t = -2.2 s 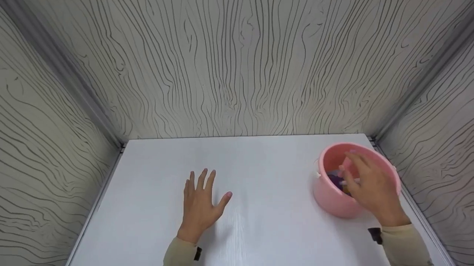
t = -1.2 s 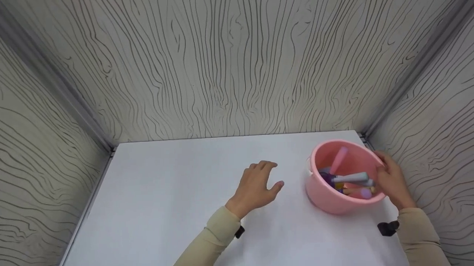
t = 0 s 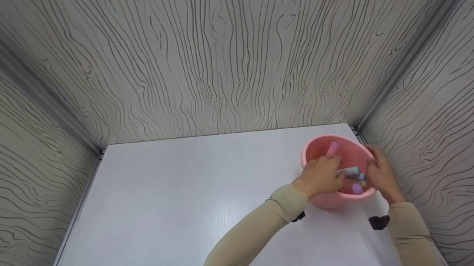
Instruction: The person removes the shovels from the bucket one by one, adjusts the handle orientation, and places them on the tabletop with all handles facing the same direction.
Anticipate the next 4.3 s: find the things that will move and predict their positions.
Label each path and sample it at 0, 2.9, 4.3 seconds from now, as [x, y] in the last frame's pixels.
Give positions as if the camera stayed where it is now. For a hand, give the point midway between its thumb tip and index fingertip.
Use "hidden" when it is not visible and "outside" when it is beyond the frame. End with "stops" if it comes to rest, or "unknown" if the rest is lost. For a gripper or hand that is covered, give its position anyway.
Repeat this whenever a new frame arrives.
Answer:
purple shovel with pink handle: [333, 150] [321, 169] [294, 140]
left hand: [346, 177] [318, 164] [291, 150]

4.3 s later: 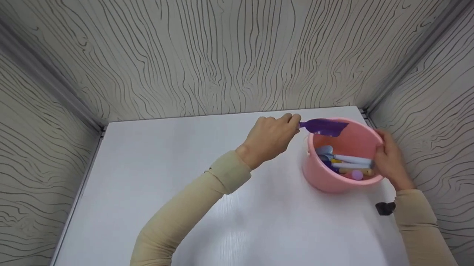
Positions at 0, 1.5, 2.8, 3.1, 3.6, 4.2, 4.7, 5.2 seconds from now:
purple shovel with pink handle: [307, 126] [277, 142] [281, 171] [281, 171] [282, 173] [284, 174] stops
left hand: [299, 133] [283, 156] [291, 182] [292, 183] [293, 184] [297, 184] [296, 189] [294, 189]

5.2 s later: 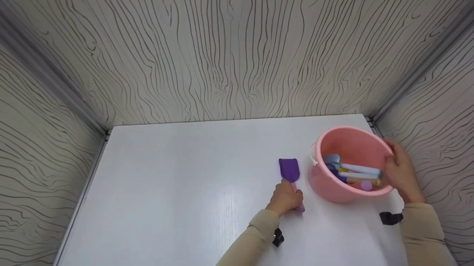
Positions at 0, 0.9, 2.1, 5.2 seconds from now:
purple shovel with pink handle: [293, 183] [296, 184] [305, 186] [305, 186]
light blue shovel: [347, 166] [347, 166] [347, 166] [361, 174]
left hand: [300, 197] [303, 201] [313, 159] [350, 173]

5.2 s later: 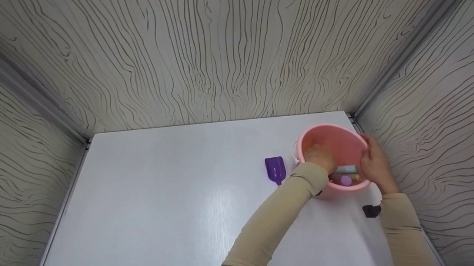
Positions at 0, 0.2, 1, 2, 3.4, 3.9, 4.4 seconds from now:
light blue shovel: [344, 169] [344, 170] [346, 162] [301, 139] [255, 170] [255, 179] [256, 185]
left hand: [333, 169] [328, 173] [328, 173] [305, 151] [264, 180] [262, 187] [264, 192]

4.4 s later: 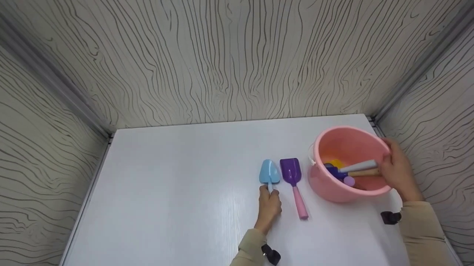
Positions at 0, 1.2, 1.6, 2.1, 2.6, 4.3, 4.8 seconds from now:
left hand: [278, 193] [278, 196] [279, 197] [278, 198] [278, 194] [357, 179] [366, 193]

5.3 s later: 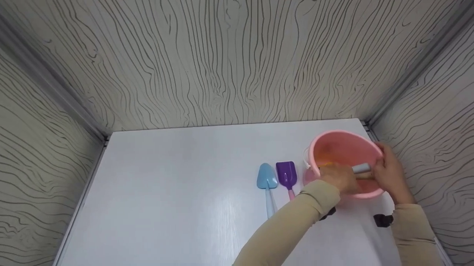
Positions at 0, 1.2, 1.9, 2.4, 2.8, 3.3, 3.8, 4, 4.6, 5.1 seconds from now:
purple shovel with pink handle: hidden hidden [332, 172] [327, 153] [323, 152] [303, 157] [262, 170] [254, 176] [247, 182] [244, 187]

